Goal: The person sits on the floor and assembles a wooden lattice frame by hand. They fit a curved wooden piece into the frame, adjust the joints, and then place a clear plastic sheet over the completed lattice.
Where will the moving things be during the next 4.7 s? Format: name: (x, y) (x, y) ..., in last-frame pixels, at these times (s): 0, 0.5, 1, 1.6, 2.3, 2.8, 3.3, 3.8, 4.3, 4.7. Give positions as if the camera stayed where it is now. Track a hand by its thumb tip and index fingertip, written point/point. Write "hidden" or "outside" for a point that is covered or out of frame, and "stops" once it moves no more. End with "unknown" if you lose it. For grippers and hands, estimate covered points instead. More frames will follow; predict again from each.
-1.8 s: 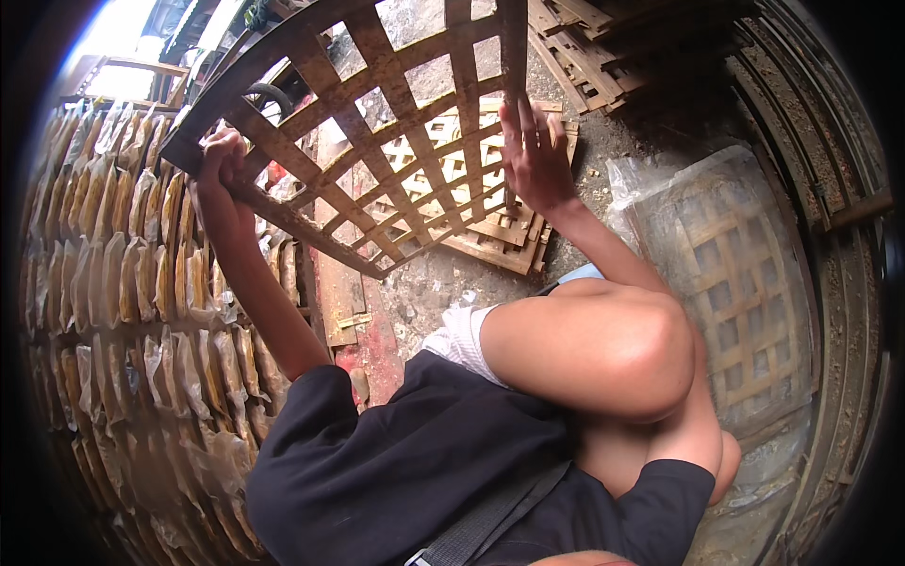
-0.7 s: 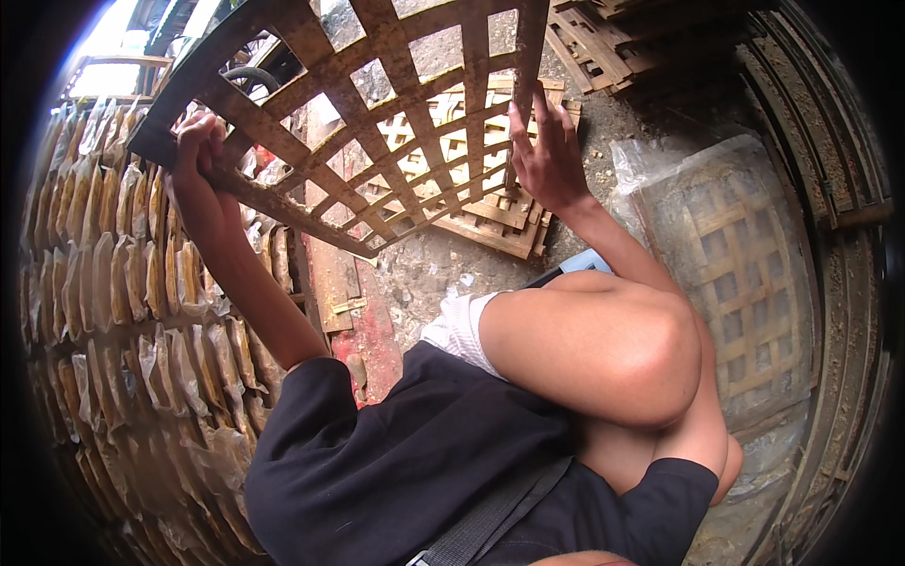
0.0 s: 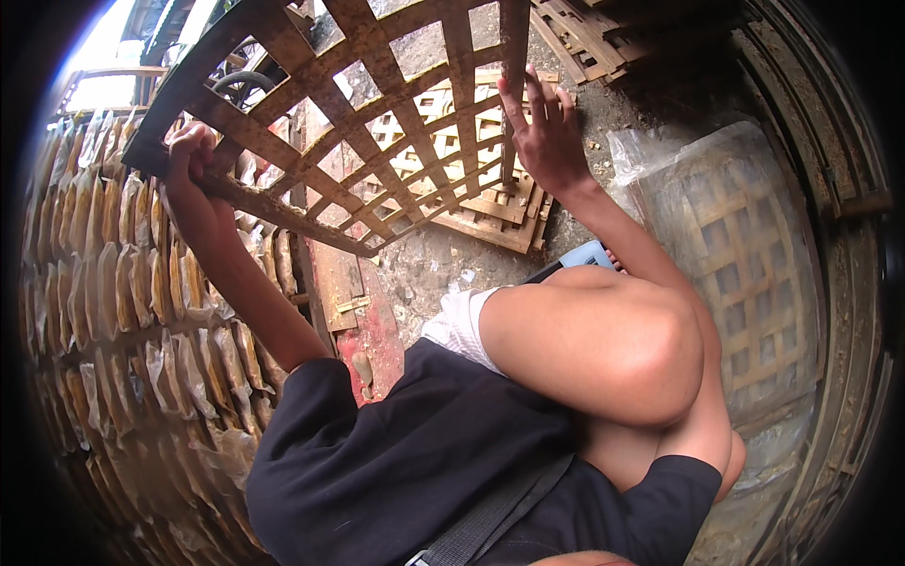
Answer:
woven bamboo lattice panel: (382, 127) (384, 133) (386, 127) (382, 125) (385, 127) (383, 114) (397, 103) stops
left hand: (193, 132)/(197, 131) (195, 126)/(198, 133) (196, 120)/(194, 138) (190, 115)/(192, 129) (198, 105)/(202, 119) (197, 113)/(198, 121) (214, 92)/(214, 98) (210, 91)/(210, 97) stops
right hand: (518, 124)/(503, 80) (518, 144)/(510, 97) (529, 175)/(523, 139) (515, 168)/(501, 129) (537, 150)/(509, 117) (542, 139)/(508, 111) (547, 135)/(519, 95) (545, 119)/(515, 82) (560, 117)/(520, 89) (546, 105)/(525, 61)

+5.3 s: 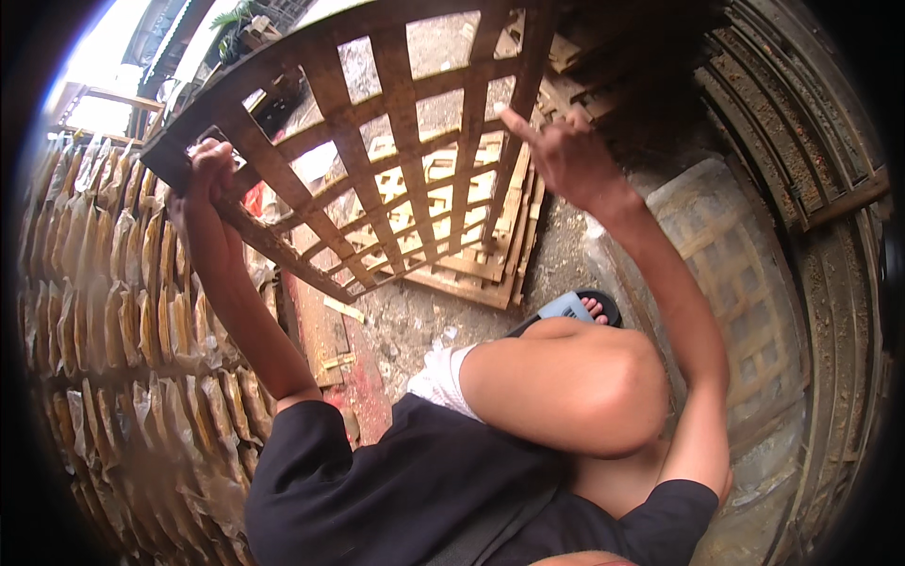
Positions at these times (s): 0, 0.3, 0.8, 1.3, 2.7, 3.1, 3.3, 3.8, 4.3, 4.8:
woven bamboo lattice panel: (392, 167) (388, 170) (386, 172) (390, 167) (367, 169) (360, 176) (371, 178) (384, 183) (356, 187) (463, 203)
left hand: (217, 144)/(217, 153) (215, 152)/(219, 177) (214, 157)/(209, 186) (212, 150)/(217, 157) (185, 171)/(192, 160) (184, 170)/(188, 164) (210, 143)/(212, 144) (216, 145)/(217, 160) (101, 192)/(114, 205) (451, 225)/(455, 224)
right hand: (535, 146)/(499, 114) (547, 103)/(517, 46) (489, 178)/(501, 79) (536, 119)/(518, 68) (512, 143)/(524, 88) (501, 198)/(488, 155) (516, 203)/(490, 157) (513, 230)/(485, 198) (692, 36)/(679, 36) (705, 120)/(714, 151)

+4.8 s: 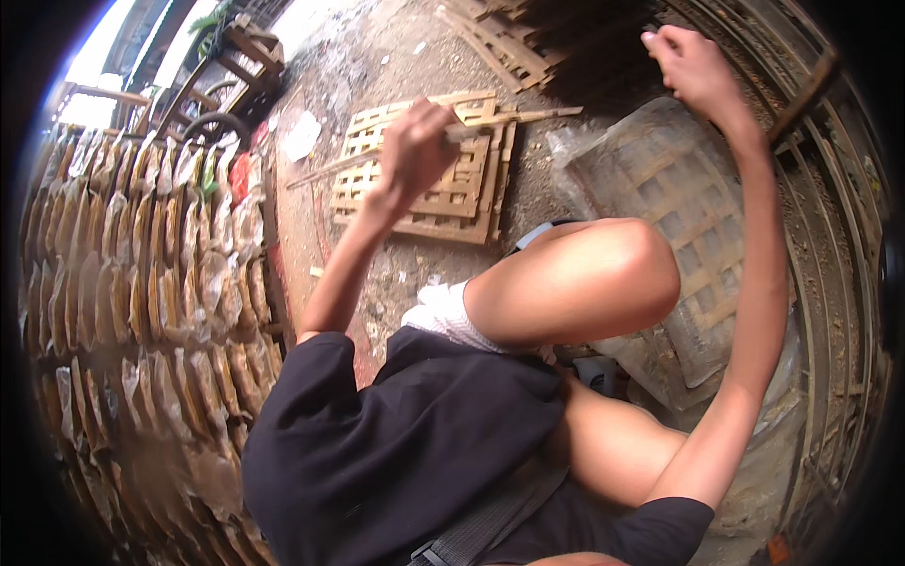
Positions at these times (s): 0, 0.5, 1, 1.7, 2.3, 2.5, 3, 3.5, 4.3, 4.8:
woven bamboo lattice panel: (452, 134) (437, 115) (498, 164) (719, 219) (690, 266) (682, 251) stops
left hand: (441, 129)/(444, 127) (415, 85)/(409, 104) (614, 198)/(613, 185) (729, 420)/(742, 405) (639, 212)/(649, 204) (626, 257)/(642, 248) (636, 303)/(658, 296) (646, 303)/(665, 296) (654, 318)/(664, 318) (564, 348)/(563, 343)
right hand: (643, 33)/(658, 60) (643, 61)/(658, 111) (637, 105)/(631, 105) (772, 385)/(809, 371) (749, 388)/(751, 388) (716, 362)/(726, 362) (657, 332)/(665, 327) (656, 322)/(660, 322) (643, 464)/(647, 470) (674, 334)/(681, 341)

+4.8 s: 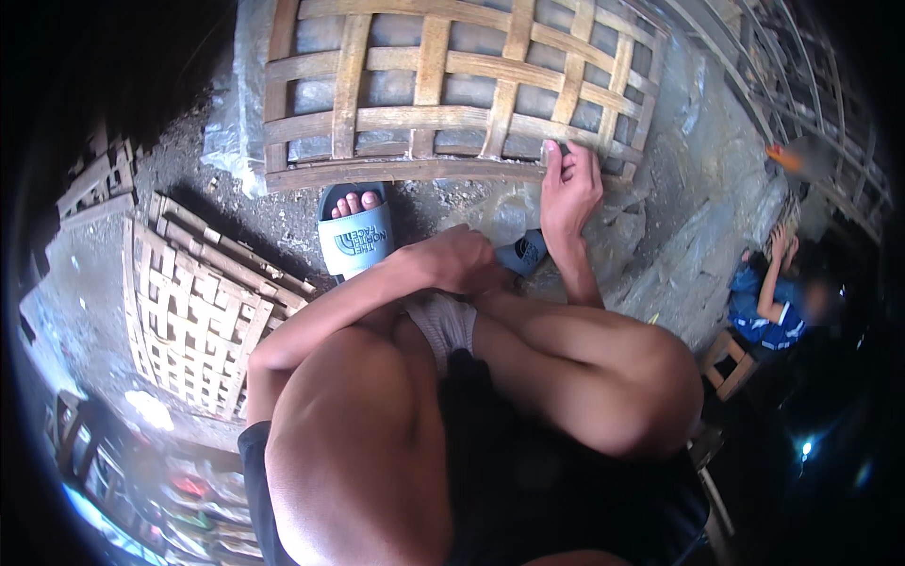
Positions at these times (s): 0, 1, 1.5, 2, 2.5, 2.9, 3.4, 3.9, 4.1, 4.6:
left hand: (486, 283)/(478, 276) (491, 273)/(491, 254) (441, 155)/(436, 150) (448, 149)/(440, 148) (450, 149)/(442, 146) (402, 126)/(401, 122) (438, 161)/(432, 159) (440, 155)/(434, 151) (437, 159)/(431, 157) (408, 155)/(406, 141)
right hand: (553, 147)/(566, 145) (579, 291)/(581, 289) (531, 166)/(535, 154) (511, 165)/(511, 156) (550, 153)/(552, 152) (593, 298)/(600, 294) (501, 162)/(519, 163) (524, 158)/(529, 163) (572, 226)/(572, 228) (503, 167)/(503, 158)

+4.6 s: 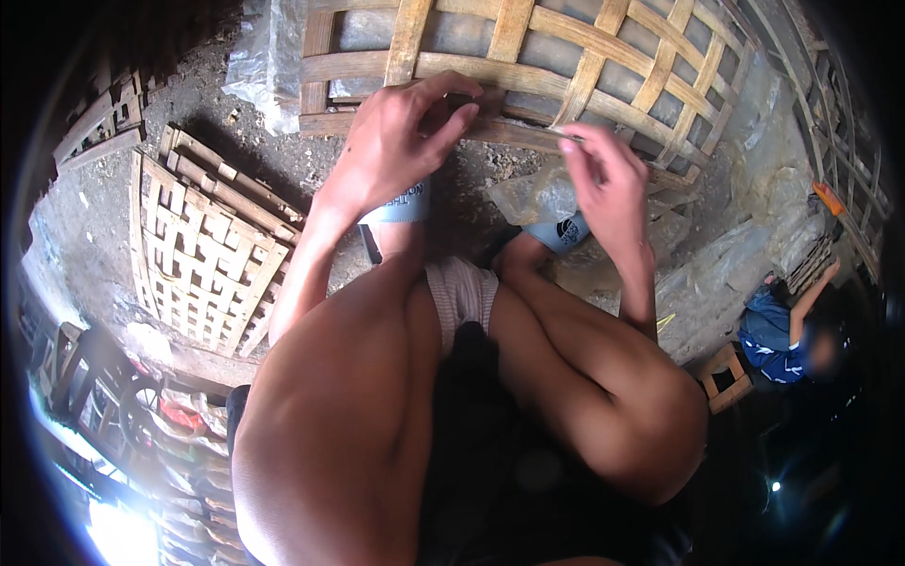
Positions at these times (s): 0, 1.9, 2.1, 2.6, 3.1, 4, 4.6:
left hand: (467, 107)/(466, 91) (465, 125)/(462, 108) (472, 115)/(464, 109) (480, 116)/(468, 106) (494, 232)/(480, 216) (465, 118)/(463, 115) (494, 207)/(475, 197)
right hand: (569, 141)/(570, 132) (579, 345)/(581, 347) (573, 356)/(575, 360) (574, 354)/(575, 360) (580, 329)/(583, 338) (566, 155)/(562, 153) (604, 152)/(608, 147)

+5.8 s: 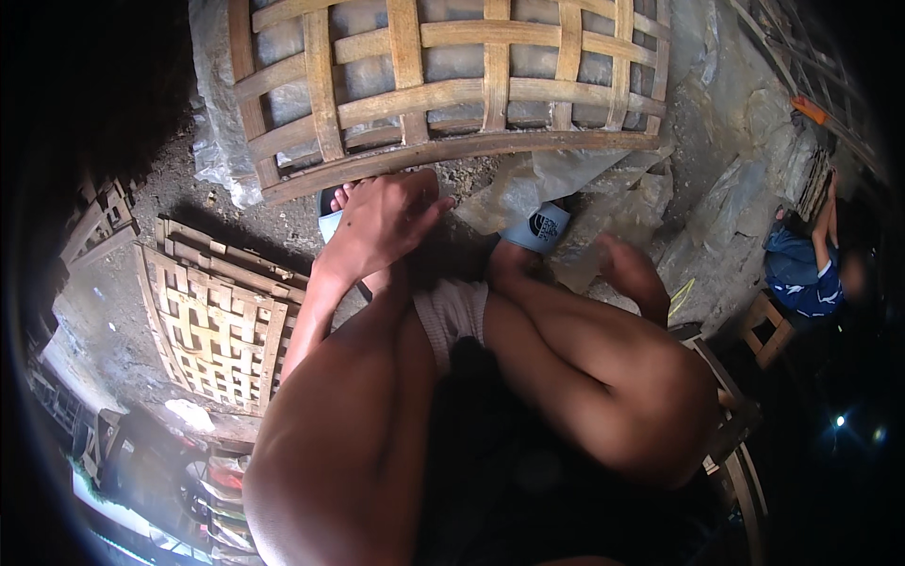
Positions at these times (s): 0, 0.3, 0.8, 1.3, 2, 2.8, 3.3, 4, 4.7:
woven bamboo lattice panel: (452, 40) (452, 40) (452, 40) (452, 40) (449, 39) (476, 43) (475, 41) (473, 40) (464, 48)
left hand: (444, 203)/(426, 201) (450, 204)/(432, 199) (452, 203)/(432, 197) (450, 203)/(429, 194) (431, 167)/(431, 131) (457, 183)/(469, 143) (461, 181)/(468, 146) (460, 179)/(465, 144) (461, 186)/(474, 148)
right hand: (604, 232)/(608, 230) (588, 140)/(594, 133) (572, 127)/(570, 123) (613, 249)/(617, 240) (572, 129)/(580, 113) (621, 162)/(610, 145) (601, 118)/(591, 108) (582, 124)/(578, 116) (583, 124)/(573, 112)

